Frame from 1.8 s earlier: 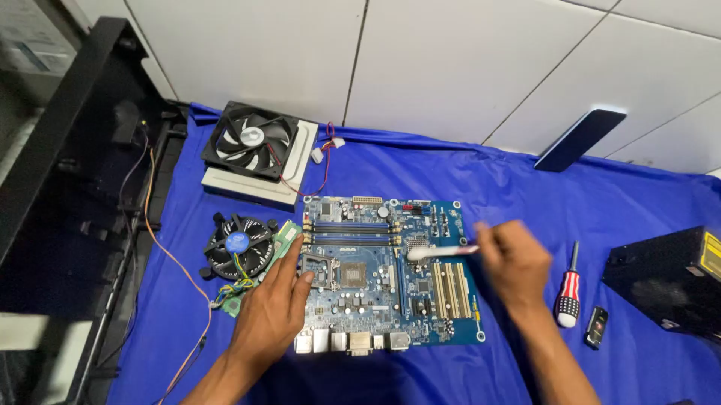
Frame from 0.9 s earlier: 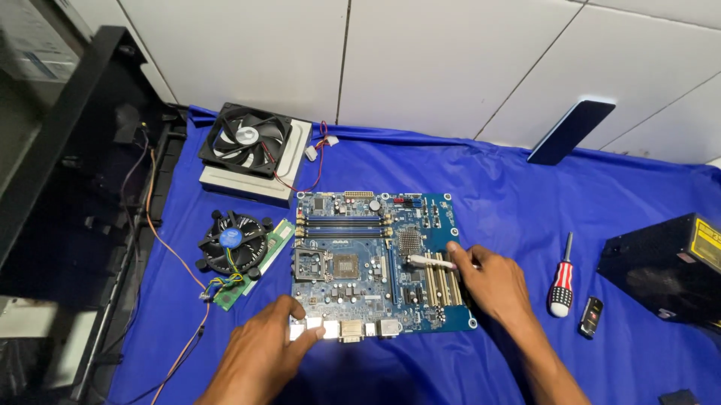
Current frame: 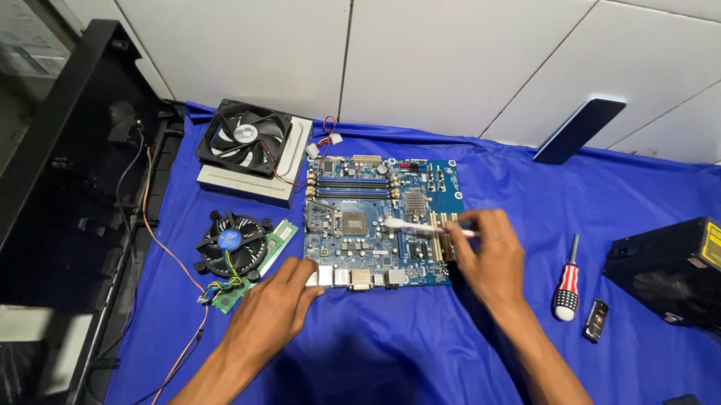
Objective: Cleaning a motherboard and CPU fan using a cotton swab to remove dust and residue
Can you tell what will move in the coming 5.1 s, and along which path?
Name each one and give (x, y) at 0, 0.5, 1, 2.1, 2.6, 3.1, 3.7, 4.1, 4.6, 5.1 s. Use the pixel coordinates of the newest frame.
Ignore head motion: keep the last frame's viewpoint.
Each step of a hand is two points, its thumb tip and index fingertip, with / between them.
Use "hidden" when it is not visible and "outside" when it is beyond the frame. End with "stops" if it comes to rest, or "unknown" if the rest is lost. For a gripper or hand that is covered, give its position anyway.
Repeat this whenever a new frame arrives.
white and pink toothbrush: (428, 227) (392, 211) (457, 206) (444, 255) (438, 276) (468, 268) (468, 240) (460, 184) (465, 190) (452, 190)
right hand: (451, 225)/(462, 223) (414, 206)/(423, 206) (478, 203)/(483, 207) (473, 233)/(485, 248) (460, 248)/(474, 261) (491, 239)/(500, 253) (496, 218)/(509, 236) (484, 186)/(491, 188) (482, 184)/(492, 189) (468, 187)/(477, 189)

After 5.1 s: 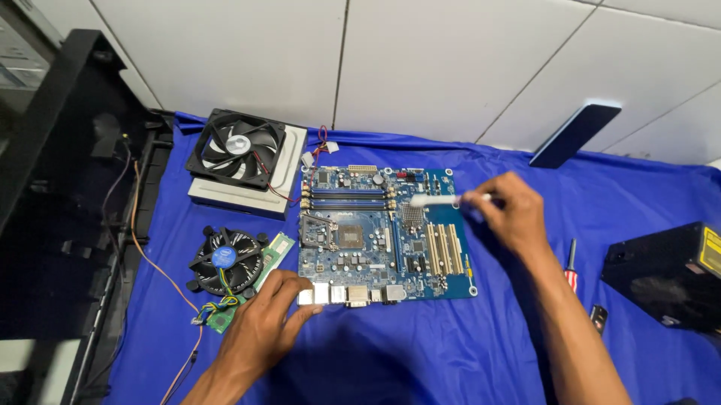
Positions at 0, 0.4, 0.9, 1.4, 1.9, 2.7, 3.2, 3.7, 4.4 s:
white and pink toothbrush: (451, 199) (452, 192) (441, 185) (395, 183) (352, 195) (412, 200) (431, 189) (419, 195) (395, 203)
right hand: (466, 196)/(475, 198) (465, 190)/(478, 193) (461, 181)/(473, 187) (413, 180)/(423, 176) (371, 190)/(383, 189) (435, 198)/(438, 198) (455, 189)/(461, 188) (442, 195)/(448, 195) (418, 202)/(423, 200)

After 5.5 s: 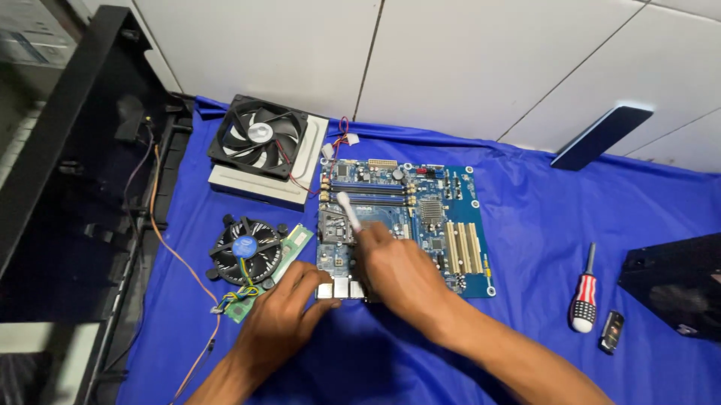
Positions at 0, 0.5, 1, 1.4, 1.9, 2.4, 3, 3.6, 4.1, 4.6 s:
white and pink toothbrush: (355, 222) (407, 222) (410, 227) (408, 220) (407, 213) (379, 216) (348, 220) (403, 217) (390, 235) (403, 235)
right hand: (365, 255)/(365, 240) (424, 255)/(419, 250) (426, 260)/(420, 254) (428, 252)/(420, 246) (427, 246)/(417, 239) (386, 251)/(385, 247) (356, 249)/(363, 249) (407, 242)/(417, 243) (395, 255)/(407, 261) (433, 240)/(416, 233)

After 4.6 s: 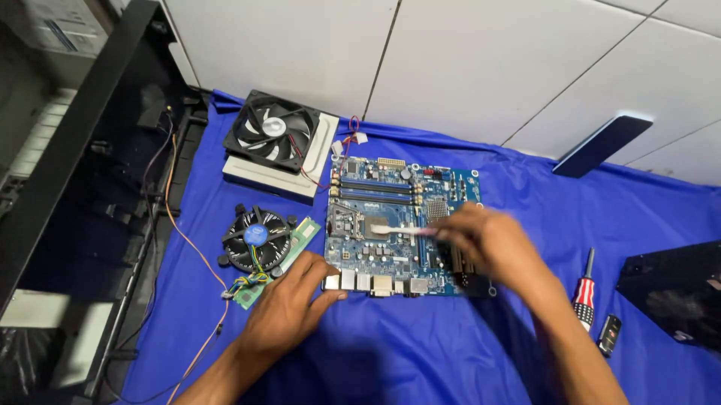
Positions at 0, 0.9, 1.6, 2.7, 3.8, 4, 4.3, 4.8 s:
white and pink toothbrush: (411, 231) (428, 220) (475, 232) (483, 214) (508, 244) (495, 251) (477, 253) (506, 277)
right hand: (440, 236)/(423, 230) (450, 216)/(441, 211) (498, 226)/(495, 220) (508, 216)/(505, 214) (533, 223)/(547, 247) (525, 229)/(538, 255) (507, 234)/(522, 255) (530, 245)/(545, 265)

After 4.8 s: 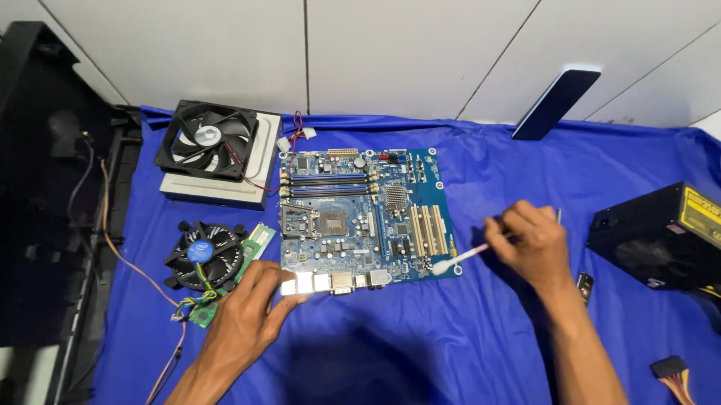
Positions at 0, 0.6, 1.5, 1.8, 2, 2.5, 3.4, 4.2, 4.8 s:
white and pink toothbrush: (470, 254) (394, 286) (317, 300) (337, 265) (361, 264) (360, 233) (379, 217) (428, 202) (437, 181)
left hand: (301, 296)/(290, 279) (302, 297)/(292, 277) (263, 299)/(288, 276) (292, 302)/(292, 276) (295, 298)/(292, 279) stops
right hand: (489, 218)/(506, 236) (415, 278)/(428, 266) (335, 307)/(349, 296) (353, 265)/(376, 268) (383, 255)/(413, 263) (379, 235)/(396, 229) (396, 219)/(414, 221) (448, 203)/(461, 210) (455, 165)/(464, 172)

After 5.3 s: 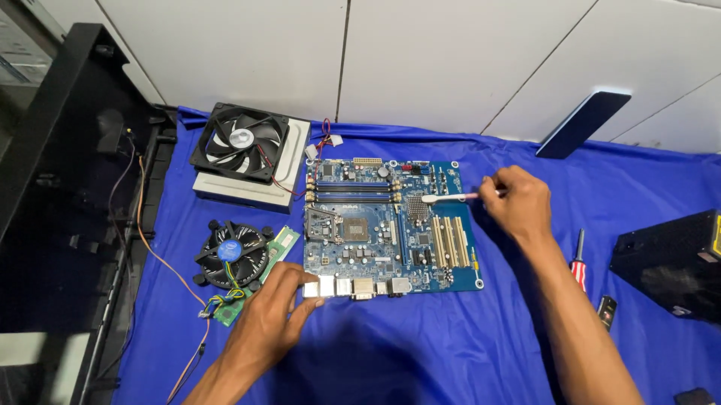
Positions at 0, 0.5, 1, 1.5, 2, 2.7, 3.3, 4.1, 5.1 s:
white and pink toothbrush: (460, 197) (482, 227) (471, 263) (490, 262) (493, 228) (470, 200) (449, 215) (394, 222) (396, 225)
left hand: (319, 299)/(313, 283) (320, 301)/(315, 282) (320, 302)/(313, 286) (317, 300)/(310, 285) (317, 301)/(312, 285) (318, 294)/(304, 247) (376, 253)/(380, 229) (352, 298)/(362, 270) (349, 300)/(361, 274)
right hand: (490, 181)/(494, 189) (516, 209)/(527, 228) (506, 239)/(520, 258) (517, 234)/(527, 248) (525, 212)/(539, 235) (490, 222)/(488, 205) (481, 231)/(468, 218) (409, 257)/(401, 224) (408, 258)/(405, 240)

